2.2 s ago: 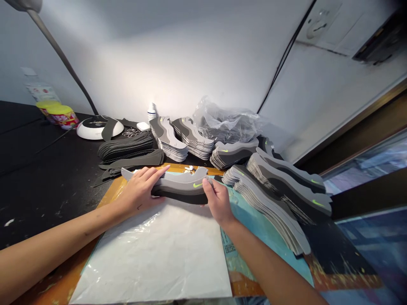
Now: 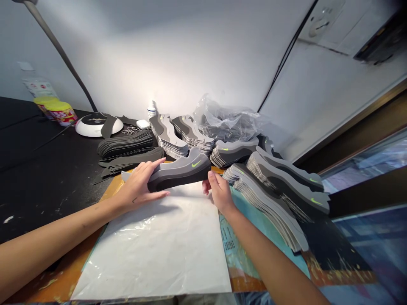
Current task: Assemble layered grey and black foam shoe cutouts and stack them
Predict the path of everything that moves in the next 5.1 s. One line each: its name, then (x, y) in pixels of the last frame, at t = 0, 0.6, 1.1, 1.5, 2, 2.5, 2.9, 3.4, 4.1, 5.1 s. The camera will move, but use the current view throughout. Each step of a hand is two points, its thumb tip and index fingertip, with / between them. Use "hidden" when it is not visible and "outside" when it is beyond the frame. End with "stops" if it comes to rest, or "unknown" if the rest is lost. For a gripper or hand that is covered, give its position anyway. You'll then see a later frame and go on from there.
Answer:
layered grey and black foam shoe cutout with green swoosh: (174, 174) (184, 161) (178, 165) (177, 167) (176, 167) (174, 168) (174, 165) (172, 166) (167, 166) (177, 167)
left hand: (169, 188)/(165, 160) (156, 176)/(156, 175) (162, 177)/(154, 189) (160, 176)/(152, 189) (158, 177)/(150, 188) (160, 179)/(144, 191) (160, 178)/(152, 189) (159, 176)/(148, 184) (157, 175)/(153, 179) (150, 162)/(150, 182)
right hand: (209, 171)/(206, 186) (212, 168)/(213, 176) (208, 170)/(208, 174) (207, 171)/(207, 176) (205, 171)/(206, 176) (206, 171)/(204, 179) (205, 171)/(205, 180) (202, 176)/(201, 187) (203, 174)/(202, 172) (211, 172)/(215, 164)

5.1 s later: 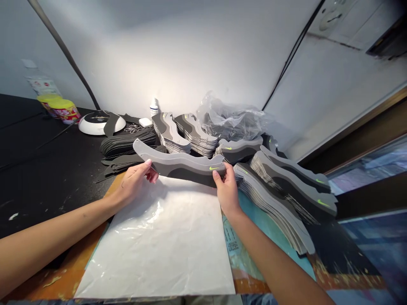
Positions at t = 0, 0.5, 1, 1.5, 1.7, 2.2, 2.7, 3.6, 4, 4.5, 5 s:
layered grey and black foam shoe cutout with green swoosh: (179, 166) (180, 166) (180, 167) (178, 169) (178, 169) (178, 170) (180, 172) (170, 161) (168, 158) stops
left hand: (153, 160)/(153, 181) (156, 163)/(156, 180) (155, 163)/(154, 181) (154, 165)/(156, 184) (153, 165)/(157, 183) (159, 169)/(160, 186) (161, 171)/(166, 191) (150, 156)/(147, 177) (148, 153)/(152, 164) (150, 155)/(154, 165) (150, 154)/(150, 168)
right hand: (215, 171)/(218, 163) (215, 171)/(218, 164) (214, 171)/(217, 164) (214, 170)/(215, 165) (215, 170)/(217, 165) (216, 170)/(218, 164) (216, 168)/(217, 165) (213, 169)/(212, 169) (206, 176)/(212, 167) (205, 179)/(214, 163) (208, 176)/(217, 169)

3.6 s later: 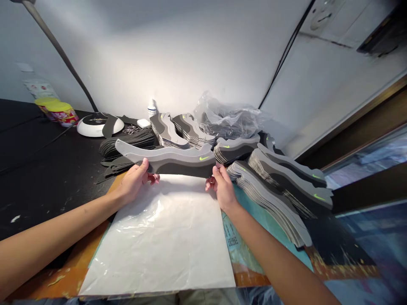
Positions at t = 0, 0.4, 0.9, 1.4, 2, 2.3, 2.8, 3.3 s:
left hand: (150, 157)/(147, 177) (148, 153)/(152, 164) (149, 155)/(154, 165) (150, 154)/(150, 169) (151, 156)/(152, 172) (150, 156)/(153, 171) (155, 161)/(154, 171) (157, 163)/(152, 176)
right hand: (212, 167)/(211, 168) (205, 174)/(211, 165) (204, 178)/(213, 162) (207, 174)/(216, 168) (208, 172)/(216, 169) (207, 173)/(216, 170) (207, 173)/(214, 170) (210, 171)/(213, 168)

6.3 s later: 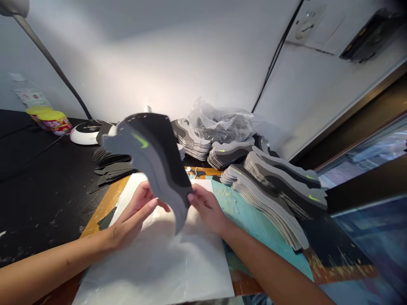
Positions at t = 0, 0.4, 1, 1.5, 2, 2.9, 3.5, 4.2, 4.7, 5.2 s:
layered grey and black foam shoe cutout with green swoosh: (159, 165) (173, 175) (180, 189) (180, 192) (181, 197) (182, 205) (182, 202) (182, 207) (182, 212) (181, 212)
left hand: (153, 202)/(160, 187) (151, 174)/(149, 163) (163, 188)/(168, 182) (164, 190)/(164, 171) (166, 197)/(169, 182) (168, 202)/(173, 192) (165, 196)/(172, 189) (167, 200)/(173, 193) (169, 215)/(172, 200) (169, 204)/(171, 205)
right hand: (188, 195)/(180, 198) (206, 178)/(199, 173) (190, 191)/(188, 179) (186, 196)/(187, 185) (185, 197)/(187, 190) (188, 194)/(186, 192) (184, 202)/(184, 190) (181, 214)/(180, 193) (184, 204)/(183, 200) (182, 209)/(181, 203)

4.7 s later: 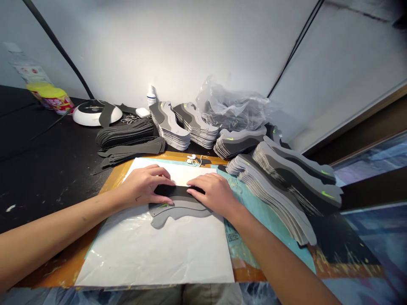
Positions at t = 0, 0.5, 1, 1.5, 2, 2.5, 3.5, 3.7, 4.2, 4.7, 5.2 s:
layered grey and black foam shoe cutout with green swoosh: (185, 199) (184, 199) (186, 198) (184, 195) (183, 196) (181, 196) stops
left hand: (172, 201)/(175, 187) (172, 190)/(174, 191) (172, 199)/(172, 190) (171, 194)/(170, 193) (174, 203)/(170, 195) (173, 219)/(173, 195) (172, 198)/(175, 194) (172, 198)/(175, 193) (173, 201)/(174, 194) (173, 201)/(174, 193) (165, 204)/(165, 207)
right hand: (188, 191)/(187, 187) (184, 196)/(184, 190) (188, 189)/(187, 191) (183, 202)/(184, 191) (184, 196)/(184, 192) (184, 198)/(181, 193) (187, 200)/(180, 197) (186, 201)/(180, 197) (185, 202)/(179, 198) (185, 200)/(179, 199) (187, 189)/(181, 194)

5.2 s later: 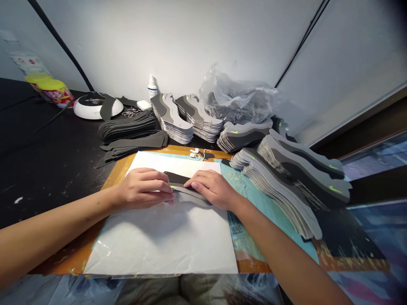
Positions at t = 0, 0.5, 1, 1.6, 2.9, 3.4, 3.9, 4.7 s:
layered grey and black foam shoe cutout with green swoosh: (184, 187) (191, 180) (189, 168) (188, 169) (187, 167) (187, 167) (188, 168) (191, 156)
left hand: (169, 198)/(169, 201) (165, 179)/(163, 183) (151, 149)/(150, 150) (155, 150)/(158, 148) (173, 179)/(177, 178) (177, 175)/(175, 176) (173, 171)/(171, 173) (165, 170)/(174, 160)
right hand: (191, 183)/(184, 188) (204, 165)/(197, 169) (200, 173)/(193, 171) (205, 163)/(197, 161) (203, 169)/(190, 167) (199, 169)/(186, 169) (194, 176)/(183, 170) (209, 164)/(200, 158)

